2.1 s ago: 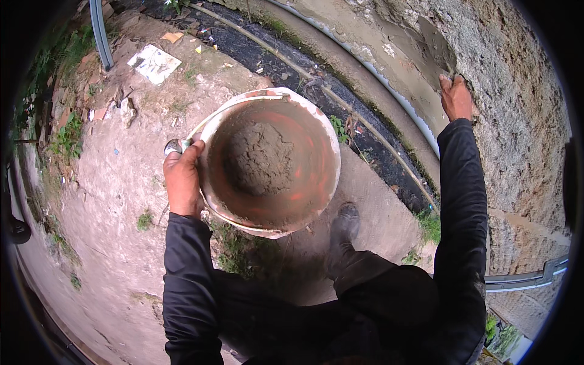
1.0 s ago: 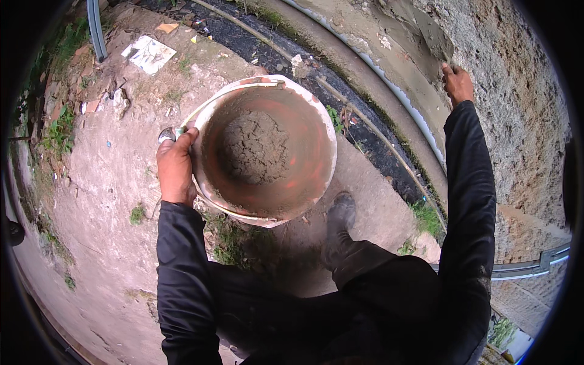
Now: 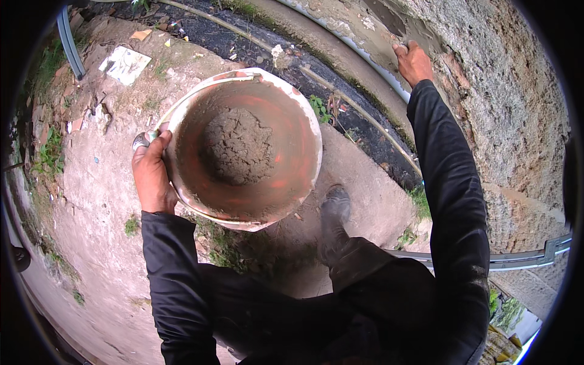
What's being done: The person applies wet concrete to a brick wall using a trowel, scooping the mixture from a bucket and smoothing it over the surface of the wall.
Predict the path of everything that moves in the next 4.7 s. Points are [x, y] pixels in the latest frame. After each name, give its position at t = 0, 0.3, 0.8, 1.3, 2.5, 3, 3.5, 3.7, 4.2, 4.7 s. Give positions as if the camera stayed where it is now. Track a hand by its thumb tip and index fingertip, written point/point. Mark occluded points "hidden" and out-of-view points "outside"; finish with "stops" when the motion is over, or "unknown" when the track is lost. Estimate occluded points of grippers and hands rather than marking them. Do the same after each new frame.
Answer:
metal trowel with wooden handle: [390, 21] [435, 36] [431, 51] [417, 43] [409, 56] [364, 23] [350, 18] [340, 68] [415, 32] [348, 22]
left hand: [164, 135]/[167, 126] [169, 136]/[171, 126] [165, 138]/[168, 127] [164, 139]/[168, 129] [160, 142]/[164, 134] [157, 142]/[160, 133] [158, 143]/[162, 134] [156, 146]/[159, 137] [157, 143]/[160, 135] [156, 140]/[159, 131]
right hand: [396, 45]/[408, 50] [434, 66]/[436, 75] [431, 85]/[438, 91] [425, 76]/[432, 80] [423, 77]/[431, 78] [381, 30]/[391, 40] [373, 38]/[383, 34] [380, 90]/[381, 98] [431, 64]/[430, 73] [363, 46]/[363, 50]

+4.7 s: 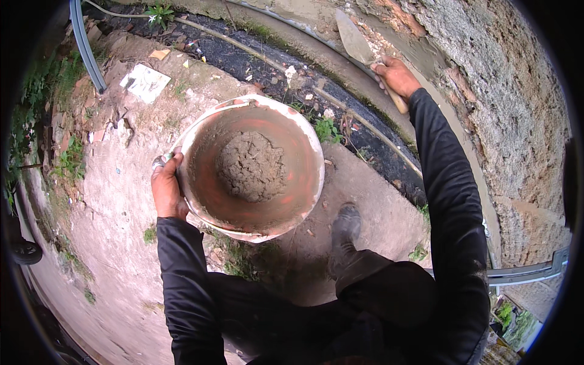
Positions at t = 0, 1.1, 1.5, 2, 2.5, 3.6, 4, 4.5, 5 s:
white plastic mortar bucket: [251, 168] [250, 170] [244, 169] [249, 174] [288, 191] [272, 176] [269, 177] stops
metal trowel with wooden handle: [356, 42] [414, 79] [388, 104] [449, 46] [333, 147] [375, 106] [438, 58] [407, 27] [457, 63]
left hand: [177, 157]/[179, 149] [175, 164]/[179, 159] [166, 168]/[178, 167] [176, 178]/[184, 173] [256, 187]/[255, 174] [208, 168]/[209, 161] [210, 166]/[213, 158] [204, 160]/[206, 151] [211, 163]/[213, 158]
right hand: [371, 66]/[371, 70] [428, 103]/[434, 102] [421, 140]/[427, 135] [463, 71]/[456, 79] [342, 160]/[344, 156] [415, 119]/[419, 130] [447, 92]/[445, 101] [428, 46]/[433, 47] [464, 97]/[471, 98]

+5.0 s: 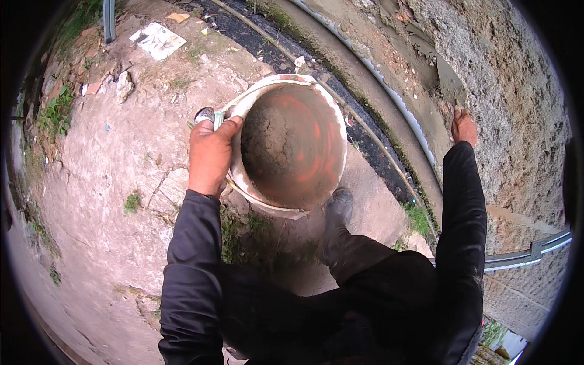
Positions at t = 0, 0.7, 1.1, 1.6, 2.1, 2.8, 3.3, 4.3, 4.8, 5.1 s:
white plastic mortar bucket: [287, 145] [288, 144] [289, 144] [288, 138] [287, 140] [279, 140] [298, 141] [297, 142] [309, 144] [320, 156]
metal trowel with wooden handle: [451, 82] [431, 66] [421, 93] [360, 38] [379, 61] [436, 149] [387, 156] [405, 100] [426, 151] [348, 126]
left hand: [234, 119]/[236, 116] [236, 113]/[239, 110] [235, 118]/[236, 113] [226, 107]/[227, 98] [224, 110]/[225, 100] [215, 111]/[219, 102] [246, 113]/[246, 102] [240, 118]/[241, 107] [264, 120]/[260, 106] [291, 144]/[286, 121]
right hand: [453, 110]/[458, 112] [439, 89]/[445, 88] [424, 119]/[426, 123] [364, 57]/[363, 65] [386, 76]/[385, 87] [435, 173]/[433, 175] [394, 188]/[403, 185] [406, 118]/[403, 126] [420, 175]/[420, 177] [365, 157]/[372, 153]

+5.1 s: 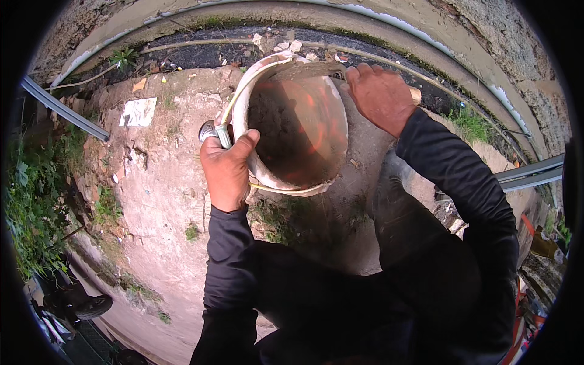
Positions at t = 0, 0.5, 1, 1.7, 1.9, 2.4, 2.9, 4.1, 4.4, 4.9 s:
white plastic mortar bucket: [288, 124] [266, 145] [305, 131] [287, 133] [293, 131] [291, 112] [282, 116] [301, 118] [295, 140] [293, 134]
metal trowel with wooden handle: [315, 71] [278, 152] [294, 156] [299, 150] [309, 129] outside [439, 4] [341, 63] [293, 122] [299, 142]
left hand: [248, 134]/[236, 116] [224, 170]/[213, 151] [275, 152]/[264, 131] [254, 144]/[246, 135] [250, 139]/[243, 128] [238, 116]/[229, 103] [230, 115]/[223, 107] [271, 106]/[261, 104] [261, 153]/[244, 134] [255, 137]/[242, 124]
right hand: [355, 91]/[359, 82] [307, 142]/[311, 137] [325, 154]/[328, 151] [337, 157]/[342, 147] [353, 133]/[361, 121] [456, 18]/[461, 26] [462, 33]/[467, 32] [387, 67]/[394, 60] [321, 112]/[321, 109] [337, 135]/[338, 123]

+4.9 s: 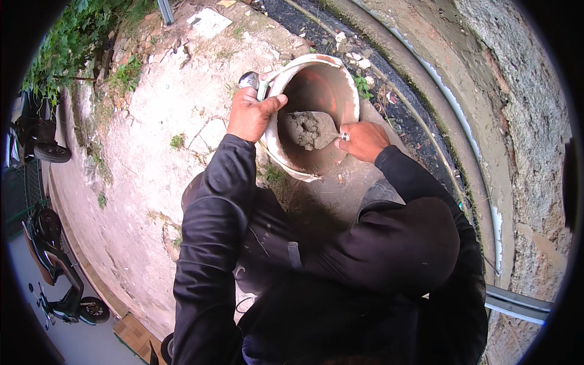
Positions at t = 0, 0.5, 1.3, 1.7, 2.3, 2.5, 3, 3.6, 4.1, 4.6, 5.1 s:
white plastic mortar bucket: [310, 116] [314, 107] [307, 109] [306, 109] [308, 106] [308, 107] [317, 122] [308, 115] [289, 103] [294, 99] [296, 97]
metal trowel with wooden handle: [310, 130] [468, 111] [491, 64] [526, 73] [496, 35] [350, 89] [355, 100] [320, 121] [301, 136] [471, 38] [424, 1]
left hand: [283, 98]/[280, 84] [278, 86]/[275, 78] [283, 83]/[281, 77] [284, 80]/[282, 75] [280, 79]/[276, 75] [297, 84]/[285, 84] [321, 108]/[304, 109] [283, 95]/[277, 96] [246, 95]/[239, 101] [254, 80]/[246, 88] [260, 78]/[253, 88]
right hand: [343, 144]/[350, 137] [488, 130]/[490, 132] [506, 90]/[513, 93] [530, 111]/[536, 113] [499, 84]/[507, 82] [391, 113]/[398, 102] [357, 113]/[360, 109] [346, 133]/[354, 126] [371, 133]/[376, 122] [489, 72]/[493, 80] [444, 23]/[453, 27]

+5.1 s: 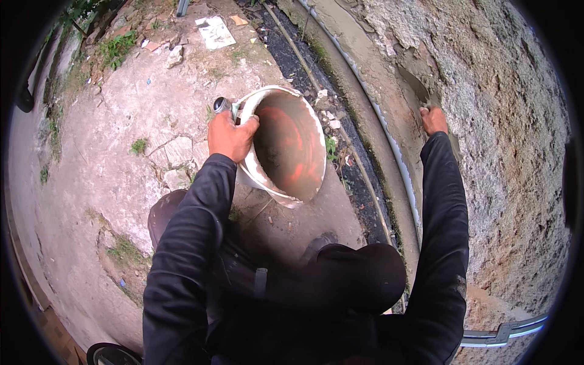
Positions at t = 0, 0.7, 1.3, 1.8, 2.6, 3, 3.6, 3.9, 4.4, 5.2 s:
white plastic mortar bucket: [281, 145] [278, 144] [282, 142] [277, 165] [277, 158] [288, 162] [290, 161] [284, 161] [290, 160] [304, 167]
metal trowel with wooden handle: [415, 87] [460, 103] [453, 93] [314, 141] [254, 173] [292, 143] [283, 173] [266, 177] [264, 177] [271, 186]
left hand: [256, 116]/[242, 121] [254, 115]/[240, 120] [249, 113]/[234, 117] [260, 137]/[255, 126] [251, 126]/[256, 106] [277, 129]/[281, 109] [277, 130]/[283, 112] [269, 129]/[275, 113] [273, 129]/[281, 111] [292, 143]/[289, 140]
right hand: [425, 110]/[430, 114] [460, 132]/[458, 134] [454, 117]/[452, 123] [344, 177]/[348, 170] [280, 189]/[282, 184] [295, 193]/[296, 195] [301, 191]/[302, 189] [290, 190]/[292, 187] [292, 192]/[293, 188] [289, 209]/[293, 203]

